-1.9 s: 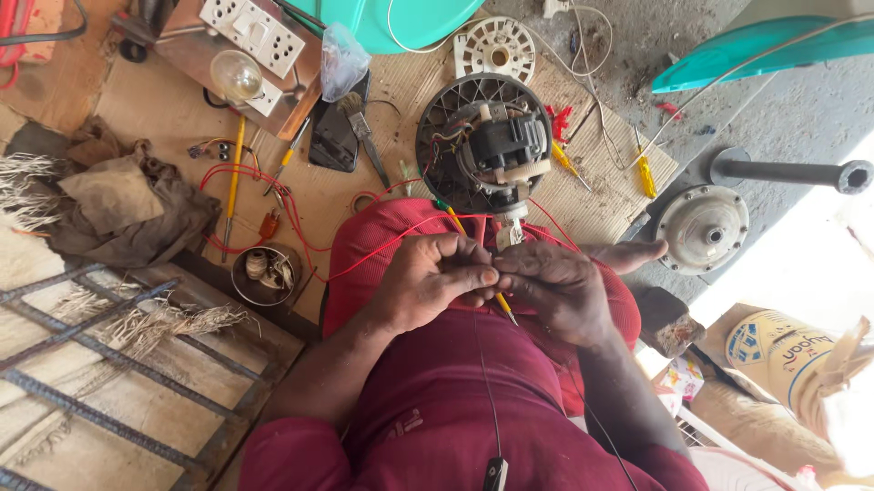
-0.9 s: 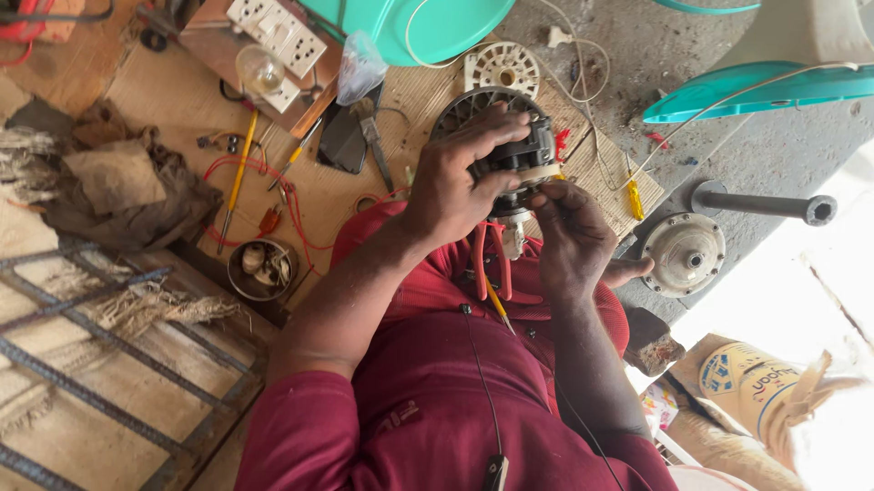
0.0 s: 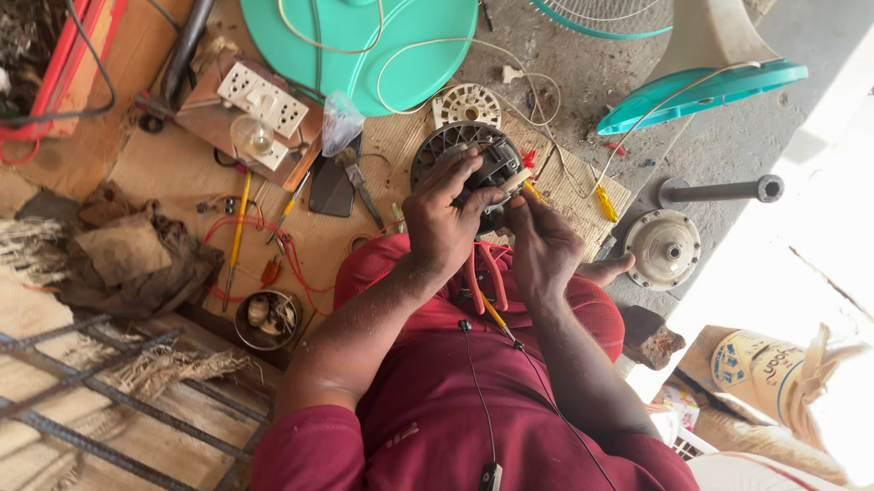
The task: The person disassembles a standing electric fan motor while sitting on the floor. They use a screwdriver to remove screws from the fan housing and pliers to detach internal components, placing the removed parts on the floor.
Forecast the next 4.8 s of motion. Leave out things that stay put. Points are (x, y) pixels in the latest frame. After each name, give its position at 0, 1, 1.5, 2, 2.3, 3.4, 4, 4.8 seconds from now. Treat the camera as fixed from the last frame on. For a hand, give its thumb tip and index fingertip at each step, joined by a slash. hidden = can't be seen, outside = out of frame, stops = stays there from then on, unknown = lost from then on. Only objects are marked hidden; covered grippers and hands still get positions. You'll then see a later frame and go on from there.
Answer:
electric fan motor with gearbox: (489, 172) (475, 170) (475, 171) (473, 173) (473, 169) (479, 189) (487, 182) (494, 177)
yellow-handled screwdriver: (535, 192) (535, 192) (535, 192) (535, 192) (535, 192) (524, 198) (568, 249) (553, 245)
left hand: (497, 191)/(478, 157) (497, 189)/(488, 159) (496, 193)/(489, 160) (495, 192)/(489, 160) (494, 191)/(487, 158) (533, 202)/(538, 165) (537, 196)/(532, 162) (547, 202)/(531, 167)
right hand: (519, 203)/(519, 193) (529, 193)/(514, 202) (529, 194)/(513, 201) (524, 198)/(510, 208) (522, 191)/(504, 206) (538, 193)/(538, 199) (576, 263)/(575, 250) (548, 260)/(558, 244)

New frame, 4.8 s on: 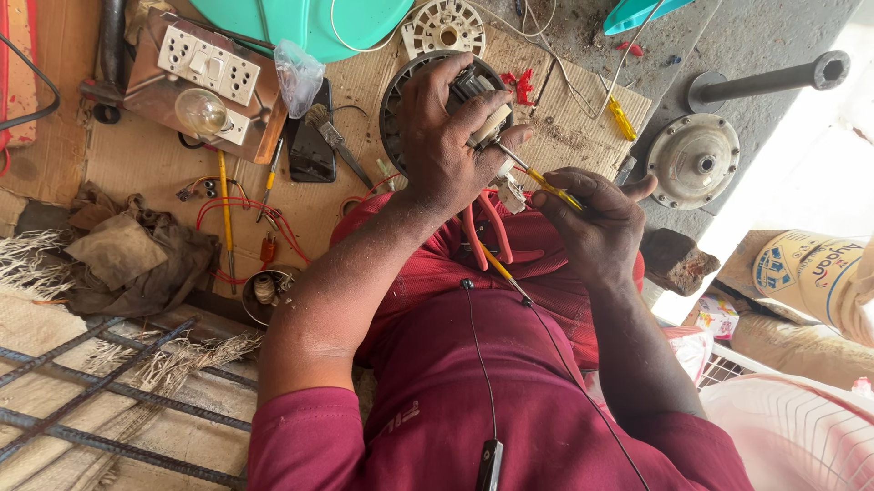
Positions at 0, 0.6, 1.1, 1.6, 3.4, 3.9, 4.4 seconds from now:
electric fan motor with gearbox: (475, 106) (472, 105) (472, 103) (469, 102) (468, 125) (466, 140) (455, 111)
yellow-handled screwdriver: (544, 183) (520, 177) (517, 172) (520, 173) (560, 122) outside (648, 138)
white power cord with plug: hidden hidden hidden hidden outside (510, 58) (494, 52)
left hand: (531, 133)/(507, 93) (521, 130)/(503, 94) (522, 133)/(501, 97) (518, 128)/(496, 93) (508, 139)/(488, 119) (513, 146)/(492, 125) (497, 138)/(413, 66)
right hand: (541, 200)/(550, 180) (537, 182)/(529, 182) (539, 195)/(531, 178) (548, 169)/(536, 178) (531, 125)/(531, 136) outside (615, 127)/(620, 134)

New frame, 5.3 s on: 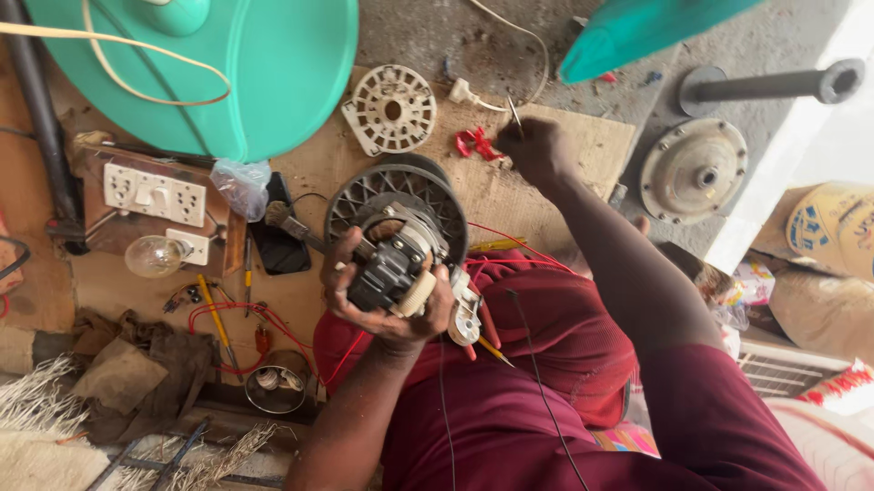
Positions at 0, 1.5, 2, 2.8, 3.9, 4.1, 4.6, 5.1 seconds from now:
electric fan motor with gearbox: (393, 267) (424, 241) (420, 252) (435, 250) (432, 249) (430, 250) (420, 261) (418, 258)
yellow-handled screwdriver: (519, 130) (770, 294) (715, 266) (660, 259) (670, 171) (637, 173) (561, 176) (527, 152)
white slotted plastic motor cover: (391, 110) (739, 272) (698, 248) (637, 246) stops
corrugated cardboard sheet: (512, 177) (512, 177) (512, 177) (512, 177) (520, 165) (517, 180) (504, 185) (487, 185)
left hand: (436, 270)/(351, 261) (446, 256)/(363, 237) (432, 262)/(364, 265) (438, 271)/(392, 257) (455, 264)/(377, 242) (455, 263)/(370, 245) (454, 271)/(367, 258) (461, 274)/(376, 260)
right hand: (499, 144)/(504, 142) (730, 291)/(758, 271) (694, 265)/(711, 247) (648, 253)/(649, 257) (660, 137)/(647, 152) (638, 191)/(636, 199) (548, 187)/(564, 185) (504, 150)/(506, 128)

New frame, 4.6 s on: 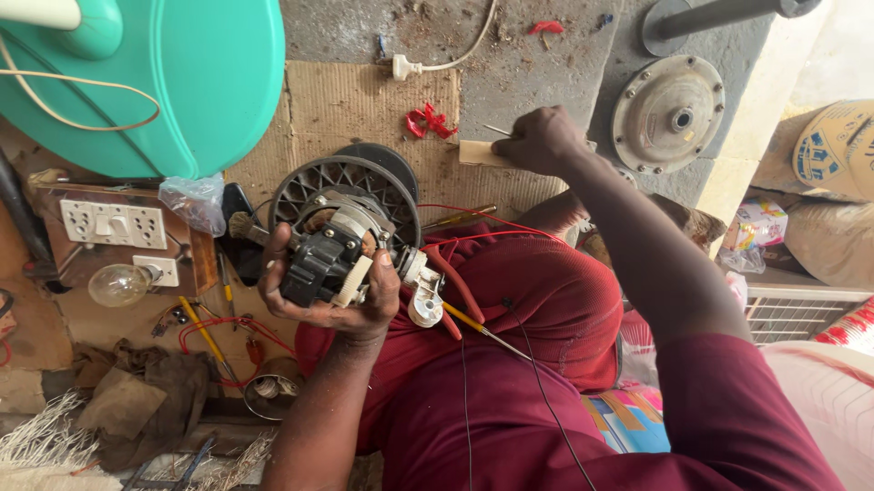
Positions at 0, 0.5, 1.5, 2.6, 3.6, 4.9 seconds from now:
electric fan motor with gearbox: (335, 254) (327, 252) (328, 257) (337, 272) (355, 237) (362, 231)
yellow-handled screwdriver: (512, 135) (473, 115) hidden (680, 215) (728, 309) hidden
corrugated cardboard sheet: (457, 153) (442, 156) (443, 165) (454, 121) stops
brown broken brick: (690, 225) (690, 225) (690, 225) (690, 225) (752, 240) (686, 233)
left hand: (376, 258)/(273, 261) (380, 261)/(276, 262) (379, 260)/(280, 260) (377, 261)/(269, 271) (379, 249)/(283, 257) (390, 237)/(287, 235)
right hand: (499, 149)/(518, 144) (447, 117)/(447, 92) (447, 207)/(440, 206) (691, 157)/(682, 143) (781, 263)/(760, 262) (679, 216)/(680, 213)

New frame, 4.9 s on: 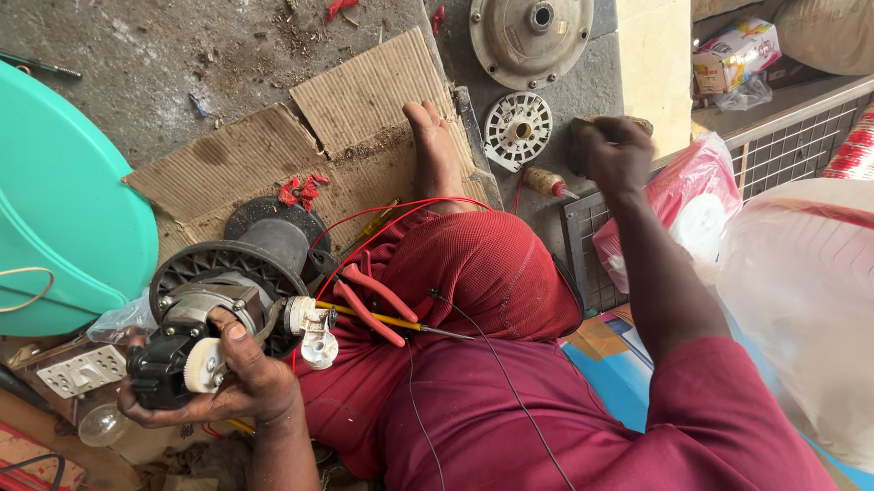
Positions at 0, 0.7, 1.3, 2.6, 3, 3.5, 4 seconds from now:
electric fan motor with gearbox: (198, 341) (197, 328) (204, 340) (202, 307) (201, 311) stops
yellow-handled screwdriver: hidden (607, 120) hidden (531, 88) (602, 79) (665, 104) (558, 109)
white slotted plastic motor cover: (519, 130) (575, 120) outside outside stops
brown broken brick: (606, 145) hidden hidden (626, 142) stops
round metal motor housing: (531, 27) (531, 27) (531, 27) outside outside (697, 4) (587, 20)
left hand: (231, 331)/(118, 384) (240, 324)/(119, 373) (239, 332)/(131, 371) (237, 310)/(112, 349) (238, 313)/(117, 348) (238, 317)/(120, 361) (240, 320)/(124, 366)
right hand: (592, 129)/(597, 124) (578, 131)/(591, 110) outside (550, 25)/(535, 32) (641, 16)/(624, 14) (718, 41)/(711, 37) (587, 72)/(591, 75)

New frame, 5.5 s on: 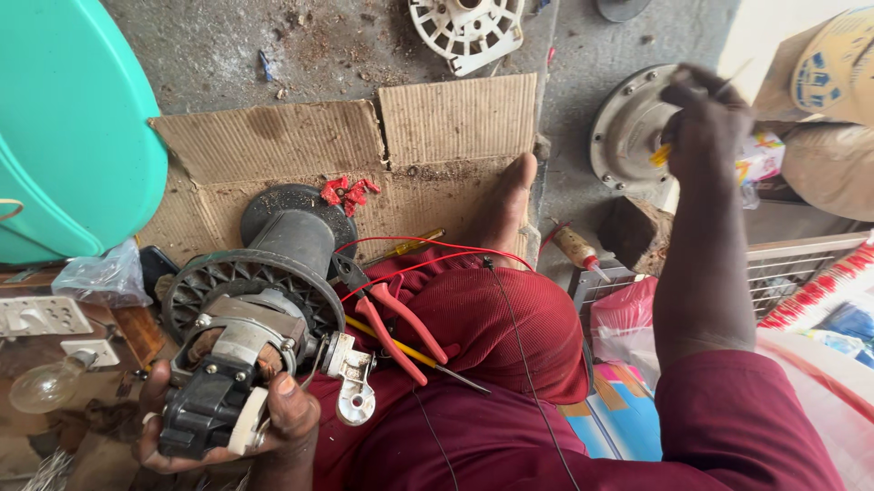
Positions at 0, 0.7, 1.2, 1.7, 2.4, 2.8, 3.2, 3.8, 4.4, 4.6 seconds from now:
electric fan motor with gearbox: (235, 375) (242, 409) (238, 431) (225, 468) (92, 483) (171, 277) (212, 245) (205, 214) (215, 244) (214, 245)
yellow-handled screwdriver: (676, 143) (742, 96) (785, 117) (404, 159) (374, 154) (425, 244) (397, 199) (392, 179) (446, 168) (414, 195)
grey metal pipe stand with flange: (621, 7) (694, 21) outside (311, 164) (272, 198) (259, 220) stops
left hand: (269, 382)/(138, 404) (301, 396)/(178, 435) (321, 409)/(169, 451) (294, 461)/(173, 459) outside/(20, 454) (36, 334)/(104, 249) (55, 289)/(130, 198) (91, 282)/(155, 193) (142, 282)/(183, 229) (137, 283)/(182, 227)
right hand: (669, 80)/(679, 65) outside/(795, 4) outside/(774, 0) (333, 148)/(348, 134) (304, 151)/(340, 152) (355, 203)/(356, 180) (324, 154)/(356, 171) (307, 135)/(349, 146) (380, 125)/(375, 62) (343, 162)/(342, 127)

